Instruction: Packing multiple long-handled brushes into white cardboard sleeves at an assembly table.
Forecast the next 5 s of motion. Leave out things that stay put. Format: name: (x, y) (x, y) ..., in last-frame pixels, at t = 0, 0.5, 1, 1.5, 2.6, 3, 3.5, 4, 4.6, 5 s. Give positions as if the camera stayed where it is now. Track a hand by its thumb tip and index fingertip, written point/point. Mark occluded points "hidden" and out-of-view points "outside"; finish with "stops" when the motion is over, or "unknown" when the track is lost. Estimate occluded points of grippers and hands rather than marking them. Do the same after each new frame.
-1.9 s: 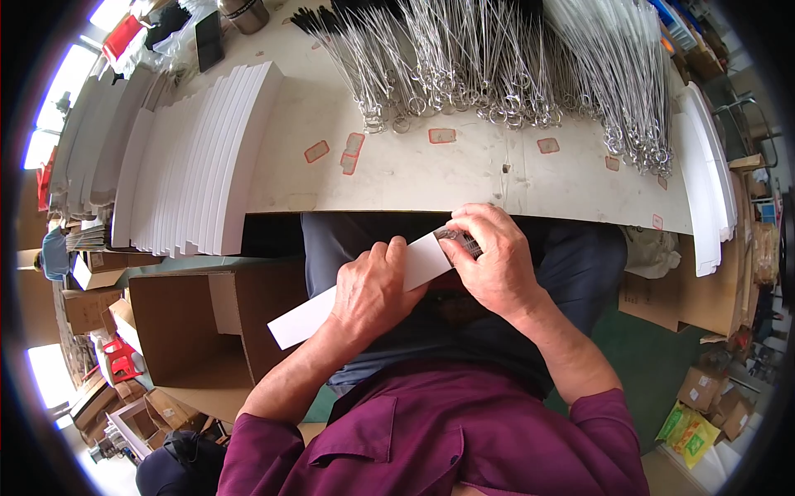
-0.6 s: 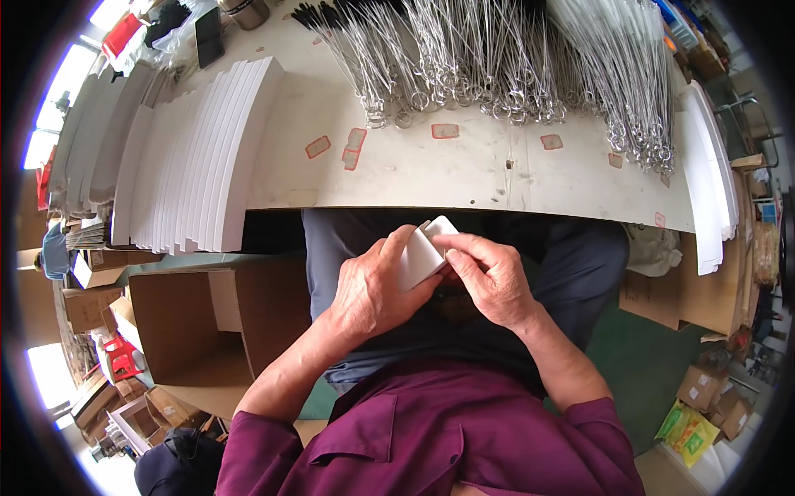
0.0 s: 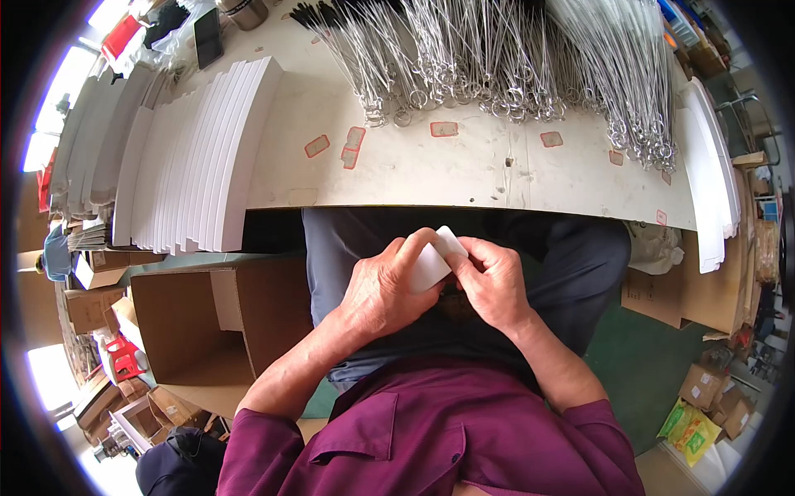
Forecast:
white cardboard sleeve: (391, 285) (389, 286) (383, 290) (379, 291) (379, 297) (379, 297) (381, 293) (380, 289) (380, 293) (168, 212)
left hand: (436, 285)/(433, 235) (439, 282)/(423, 235) (438, 281)/(424, 239) (438, 285)/(422, 244) (437, 290)/(421, 252) (441, 296)/(424, 255) (435, 284)/(416, 254) (427, 278)/(411, 247) (387, 309)/(378, 281) (189, 239)/(179, 228)
right hand: (449, 253)/(445, 246) (442, 256)/(438, 247) (440, 247)/(444, 252) (445, 245)/(450, 256) (441, 248)/(448, 261) (440, 251)/(447, 263) (436, 264)/(436, 253) (421, 278)/(426, 240) (448, 226)/(445, 198) (463, 176)/(461, 171)

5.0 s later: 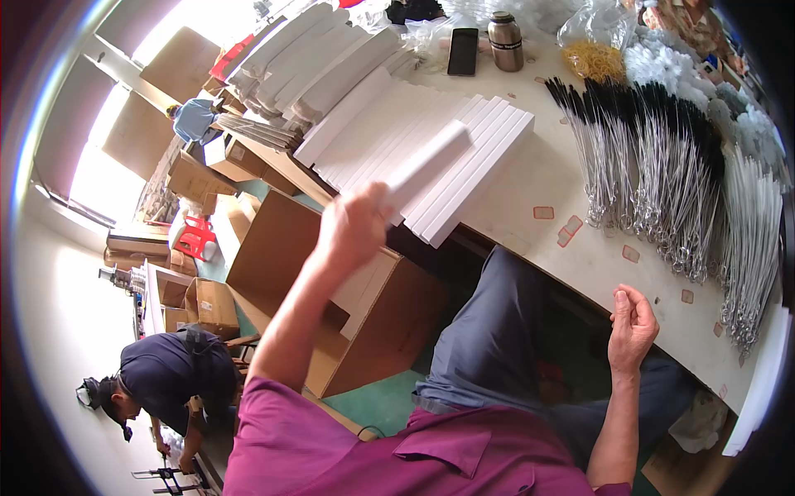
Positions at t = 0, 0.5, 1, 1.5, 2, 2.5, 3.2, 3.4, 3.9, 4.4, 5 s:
white cardboard sleeve: (407, 180) (341, 109) (346, 115) stops
white cardboard sleeve: hidden hidden hidden hidden hidden hidden hidden (753, 283) (613, 299) (606, 288) (590, 283)
left hand: (389, 209)/(382, 194) (344, 122)/(335, 119) (339, 117)/(332, 114) (409, 119)/(412, 103) (552, 245)/(558, 229) (546, 238)/(553, 224) (554, 242)/(561, 229) (566, 268)/(578, 255) (623, 338)/(660, 301) (614, 317)/(649, 285) (605, 315)/(639, 289)
right hand: (621, 293)/(620, 288) (620, 295)/(620, 295) (621, 299)/(622, 300) (602, 293)/(603, 294) (730, 397)/(744, 392) unknown

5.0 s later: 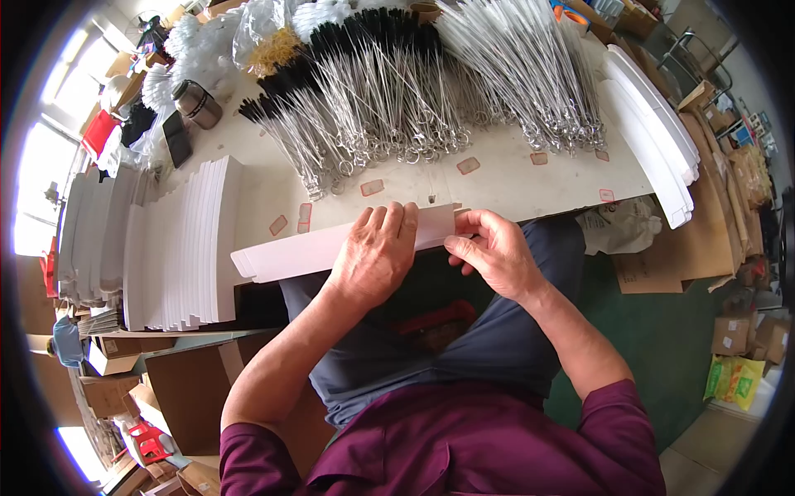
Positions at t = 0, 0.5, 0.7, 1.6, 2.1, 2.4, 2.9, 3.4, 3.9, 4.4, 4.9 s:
white cardboard sleeve: (354, 243) (360, 244) (352, 242) (368, 245) (370, 220) (370, 221) (382, 231) (384, 234) (373, 295) (368, 308) (366, 334)
left hand: (403, 251)/(410, 206) (409, 250)/(416, 211) (404, 250)/(408, 208) (395, 262)/(389, 216) (385, 239)/(373, 194) (388, 236)/(373, 197) (402, 264)/(378, 214) (337, 278)/(302, 232) (377, 323)/(365, 282) (394, 314)/(375, 277) (412, 318)/(391, 270)
right hand: (449, 238)/(452, 222) (455, 225)/(443, 235) (454, 233)/(456, 216) (430, 249)/(421, 205) (438, 222)/(424, 188) (441, 219)/(422, 189) (415, 249)/(403, 203) (458, 243)/(466, 180) (458, 253)/(435, 231) (431, 280)/(432, 249) (414, 298)/(414, 296)

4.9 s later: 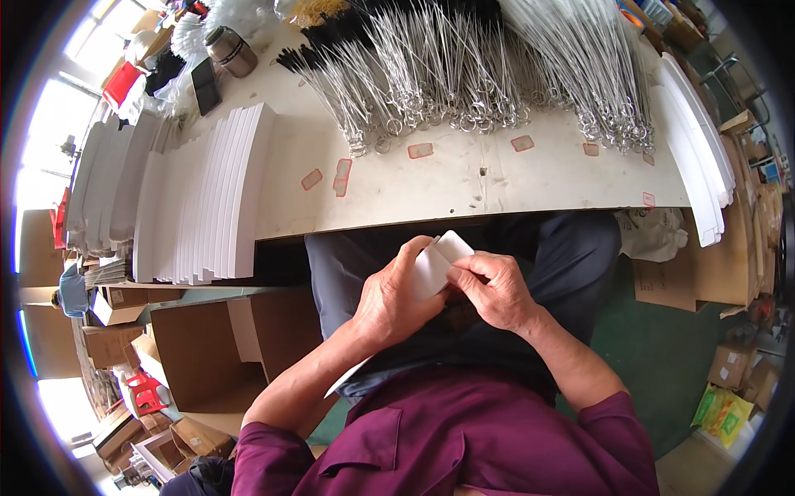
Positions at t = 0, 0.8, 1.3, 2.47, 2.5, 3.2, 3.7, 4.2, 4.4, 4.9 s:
white cardboard sleeve: (395, 305) (389, 315) (388, 317) (389, 303) (389, 304) (386, 299) (367, 258) (291, 208) stops
left hand: (443, 293)/(428, 240) (442, 287)/(427, 253) (443, 287)/(415, 242) (431, 291)/(412, 261) (432, 291)/(412, 261) (437, 289)/(413, 245) (385, 285)/(360, 245) (306, 174)/(277, 190) (332, 143)/(313, 151) (346, 130)/(344, 140)
right hand: (450, 273)/(448, 270) (440, 276)/(441, 252) (428, 265)/(433, 260) (430, 271)/(430, 256) (428, 273)/(429, 252) (433, 260)/(433, 233) (452, 200)/(449, 176) (488, 177)/(486, 172) stops

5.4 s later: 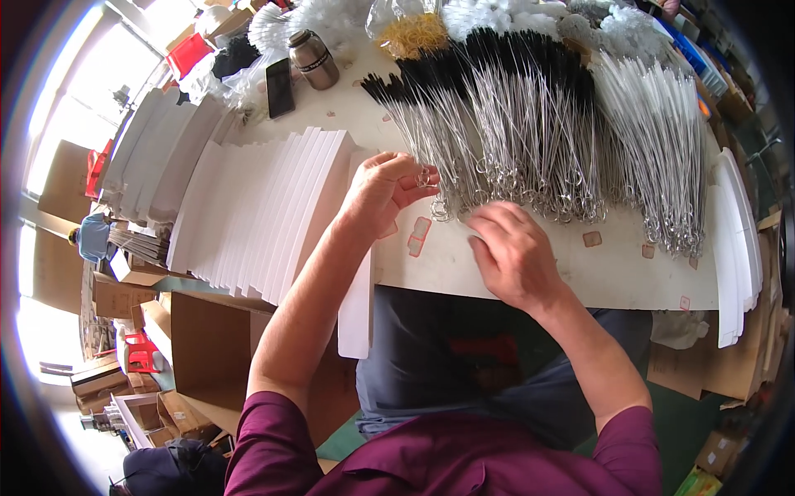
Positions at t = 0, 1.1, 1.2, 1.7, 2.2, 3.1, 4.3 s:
bunch of black-bristled brushes: (405, 136) (458, 189) (494, 204) (568, 237) (581, 251) (598, 262) (672, 264)
left hand: (414, 159)/(417, 163) (444, 238)/(458, 253) (472, 259)/(481, 276) (487, 296)/(490, 299) (483, 299)/(501, 304) (512, 311)/(511, 326) (606, 213)/(601, 210)
right hand: (480, 236)/(478, 221) (471, 185)/(446, 178) (494, 185)/(467, 190) (573, 215)/(546, 219) (599, 231)/(571, 231) (625, 238)/(600, 241) (668, 256)/(654, 255)

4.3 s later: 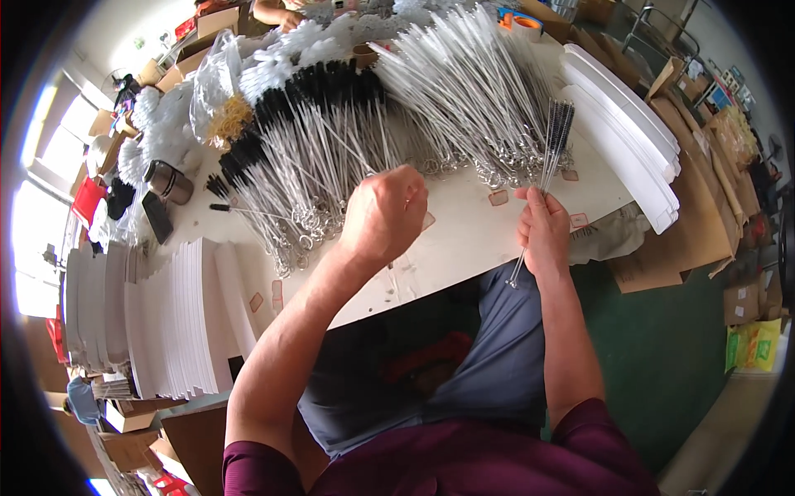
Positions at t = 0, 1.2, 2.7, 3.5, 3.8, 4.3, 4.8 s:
white cardboard sleeve: (236, 301) (236, 301) (236, 301) (236, 301) (236, 301) (236, 301) (258, 322)
bunch of black-bristled brushes: (542, 192) (537, 191) (415, 171) (392, 281) (395, 293) (403, 300) (392, 313)
bunch of white-bristled brushes: hidden hidden (382, 206) (401, 293) (405, 301) (414, 312) (406, 321)
left hand: (420, 193)/(419, 192) (477, 170)/(472, 178) (250, 78)/(283, 83) (307, 225)/(306, 236) (312, 256)/(306, 255) (287, 307)/(271, 296) (272, 346)/(253, 345)
right hand: (531, 188)/(517, 195) (527, 195)/(508, 207) (427, 173)/(406, 201) (402, 296)/(391, 318) (404, 300)/(395, 327) (411, 305)/(407, 333) (399, 317)/(404, 345)

